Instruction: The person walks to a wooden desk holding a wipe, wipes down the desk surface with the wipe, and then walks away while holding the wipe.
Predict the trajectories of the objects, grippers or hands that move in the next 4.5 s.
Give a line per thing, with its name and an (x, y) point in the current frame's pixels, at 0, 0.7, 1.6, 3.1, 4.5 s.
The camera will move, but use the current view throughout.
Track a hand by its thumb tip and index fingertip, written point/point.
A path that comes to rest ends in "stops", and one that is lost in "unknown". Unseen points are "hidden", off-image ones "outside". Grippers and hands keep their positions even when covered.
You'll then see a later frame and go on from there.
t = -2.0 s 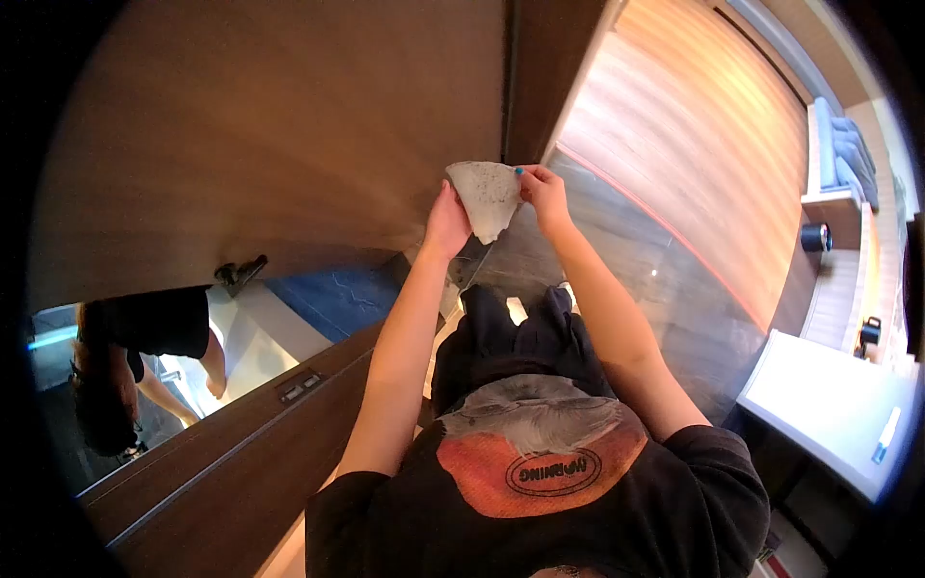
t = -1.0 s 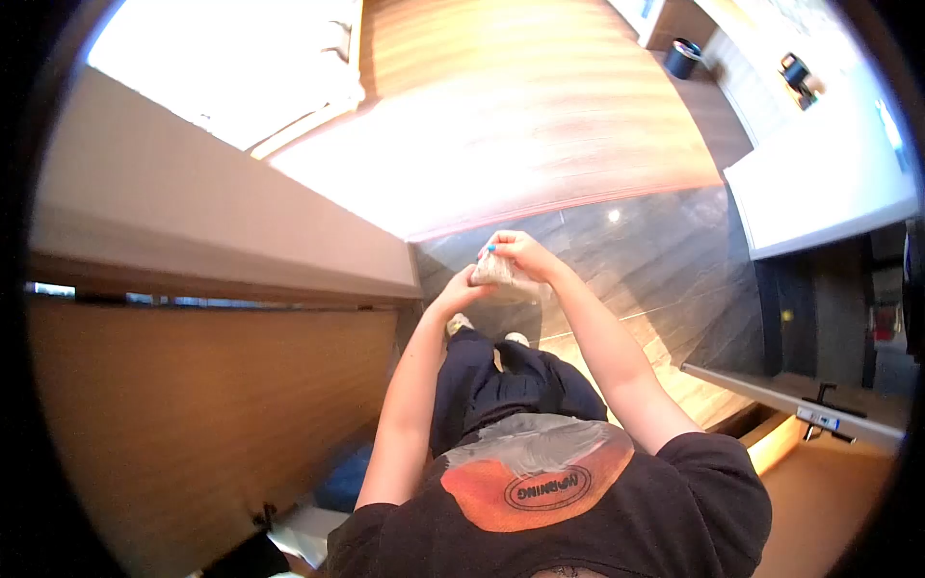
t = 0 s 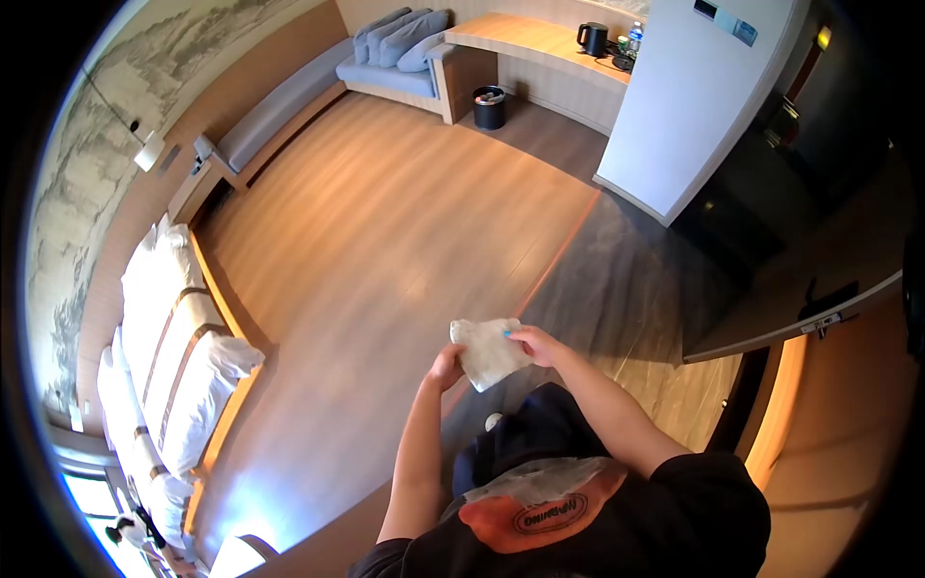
white wipe: (487, 351) (562, 202) (522, 121) (526, 63) (556, 33)
left hand: (464, 346)/(476, 341) (545, 197)/(545, 185) (505, 110)/(506, 114) (521, 59)/(519, 59) (514, 30)/(513, 29)
right hand: (507, 334)/(498, 333) (579, 189)/(568, 190) (535, 120)/(538, 116) (539, 64)/(540, 61) (551, 36)/(559, 33)

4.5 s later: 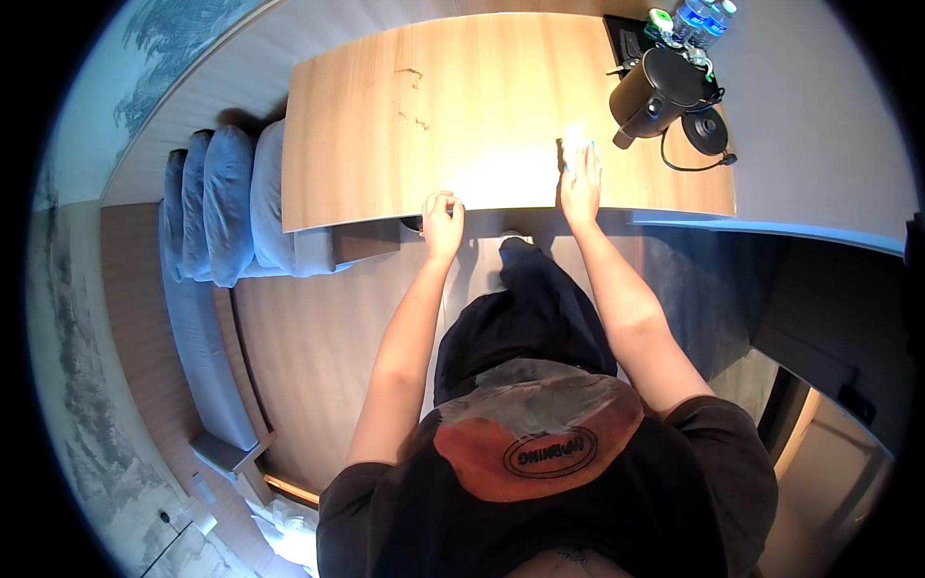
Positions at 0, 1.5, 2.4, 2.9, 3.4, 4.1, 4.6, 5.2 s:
white wipe: (575, 149) (393, 158) (410, 114) (472, 98) (417, 92) (355, 105) (448, 63) (457, 51)
left hand: (459, 203)/(454, 204) (331, 182)/(329, 181) (350, 157)/(350, 156) (371, 151)/(375, 148) (357, 157)/(364, 153) (334, 160)/(338, 153) (379, 134)/(375, 113) (380, 146)/(378, 111)
right hand: (570, 170)/(583, 145) (379, 179)/(400, 159) (425, 113)/(413, 109) (466, 106)/(481, 92) (411, 114)/(420, 90) (367, 98)/(357, 102) (451, 64)/(450, 63) (444, 61)/(461, 48)

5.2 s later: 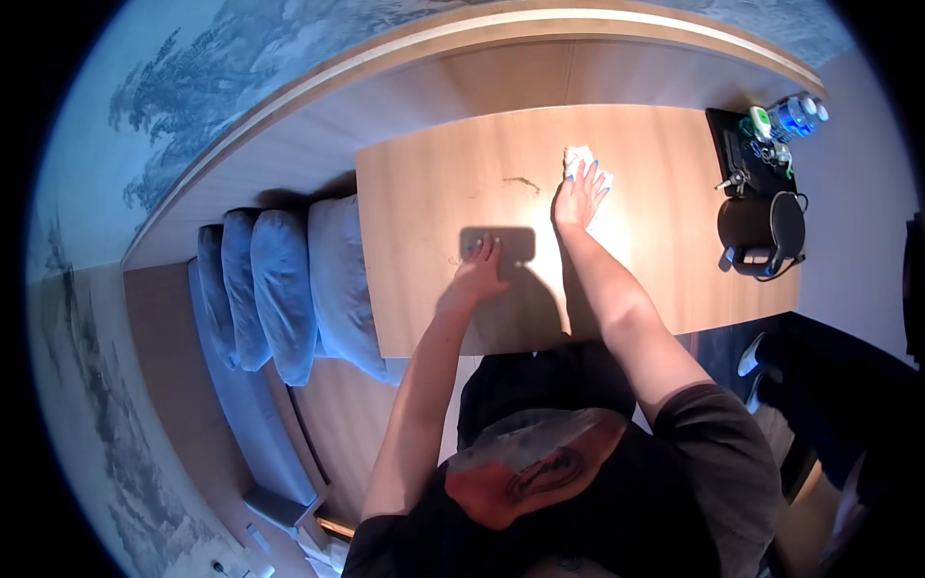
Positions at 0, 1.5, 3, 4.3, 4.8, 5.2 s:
white wipe: (582, 166) (576, 145) (486, 144) (538, 142) (558, 132) (641, 115)
left hand: (507, 285)/(495, 238) (502, 244)/(499, 228) (512, 223)/(498, 190) (554, 211)/(534, 176) (559, 212)/(536, 176) (551, 215)/(534, 179)
right hand: (570, 179)/(584, 161) (590, 146)/(572, 143) (498, 141)/(486, 134) (537, 151)/(533, 137) (576, 127)/(556, 123) (647, 120)/(638, 120)

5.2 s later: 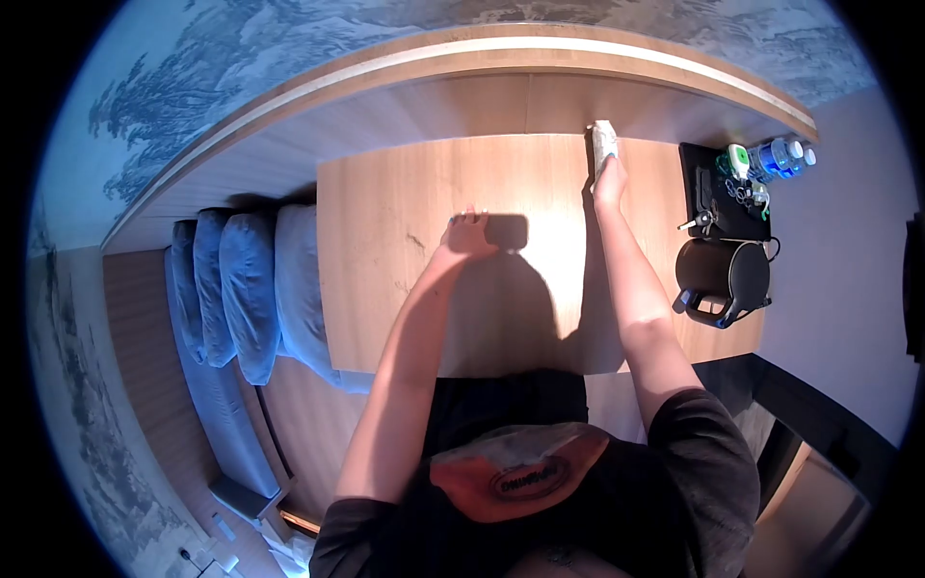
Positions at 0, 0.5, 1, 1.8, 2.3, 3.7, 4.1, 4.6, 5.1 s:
white wipe: (603, 149) (552, 152) (457, 167) (412, 219) (421, 222) (386, 163) (361, 197) (355, 242) (366, 197)
left hand: (495, 250)/(483, 211) (493, 249)/(484, 210) (428, 239)/(432, 227) (390, 255)/(398, 258) (349, 241)/(365, 240) (329, 248)/(326, 217) stops
right hand: (609, 155)/(600, 154) (540, 156)/(546, 140) (449, 182)/(445, 160) (423, 198)/(401, 205) (425, 210)/(419, 209) (381, 175)/(373, 157) (364, 211)/(353, 201) (358, 258)/(347, 251) (370, 190)/(370, 189)

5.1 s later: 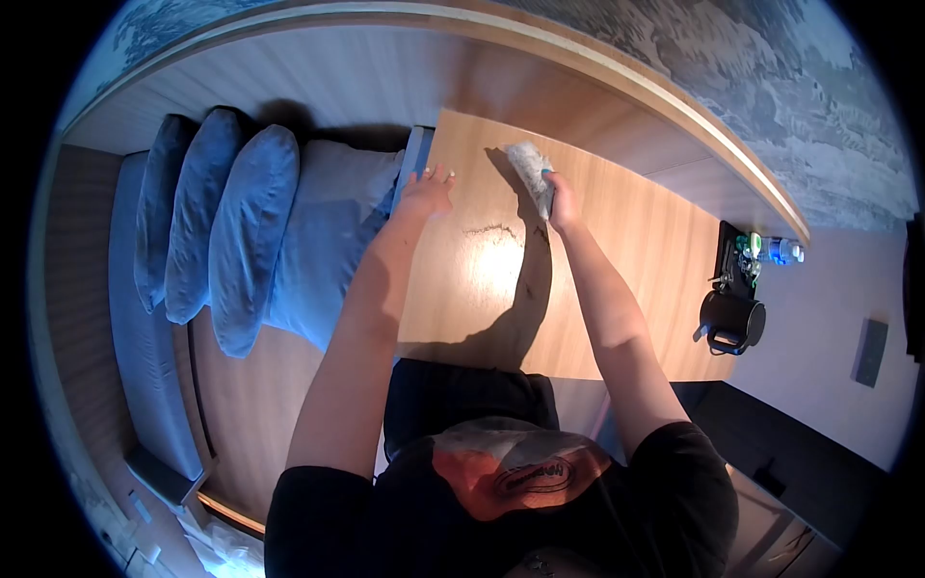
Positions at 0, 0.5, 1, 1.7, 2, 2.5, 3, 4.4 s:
white wipe: (530, 175) (503, 137) (458, 127) (448, 193) (446, 217) (454, 259) (488, 290) (524, 178)
right hand: (546, 172)/(533, 169) (492, 142)/(493, 123) (453, 142)/(440, 124) (452, 215)/(432, 206) (450, 237)/(429, 229) (461, 283)/(445, 280) (476, 282)/(468, 285) (522, 199)/(515, 166)

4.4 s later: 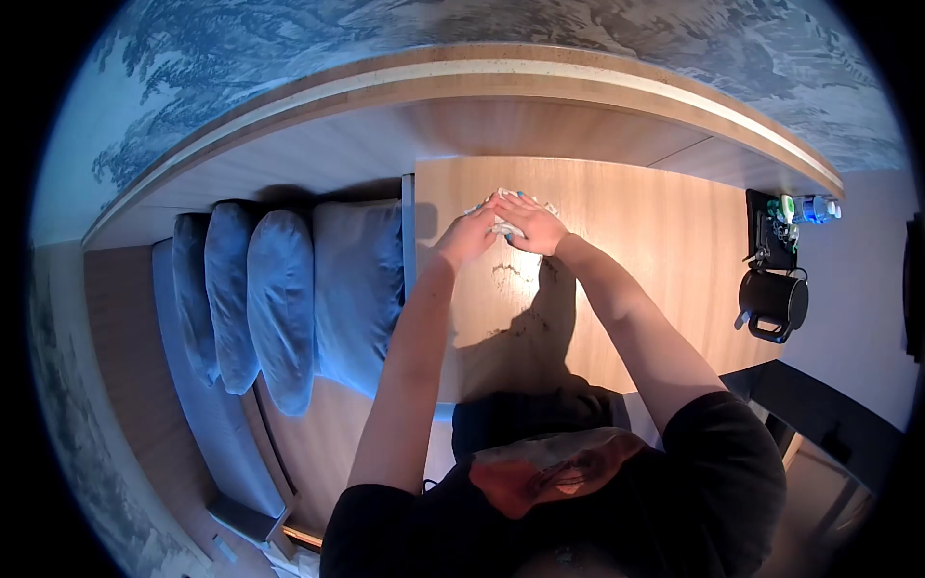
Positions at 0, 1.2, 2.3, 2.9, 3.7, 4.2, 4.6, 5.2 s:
white wipe: (510, 214) (523, 321) (576, 249) (567, 277) (525, 324) (489, 338) (461, 346) (472, 362)
left hand: (491, 232)/(490, 222) (509, 345)/(507, 331) (567, 260)/(572, 241) (555, 294)/(561, 264) (522, 338)/(526, 313) (484, 352)/(488, 330) (458, 363)/(456, 342) (477, 380)/(467, 360)
right hand: (513, 237)/(497, 205) (527, 339)/(507, 323) (584, 270)/(582, 240) (575, 299)/(569, 270) (536, 344)/(532, 317) (504, 354)/(494, 329) (479, 360)/(461, 341) (491, 367)/(468, 358)

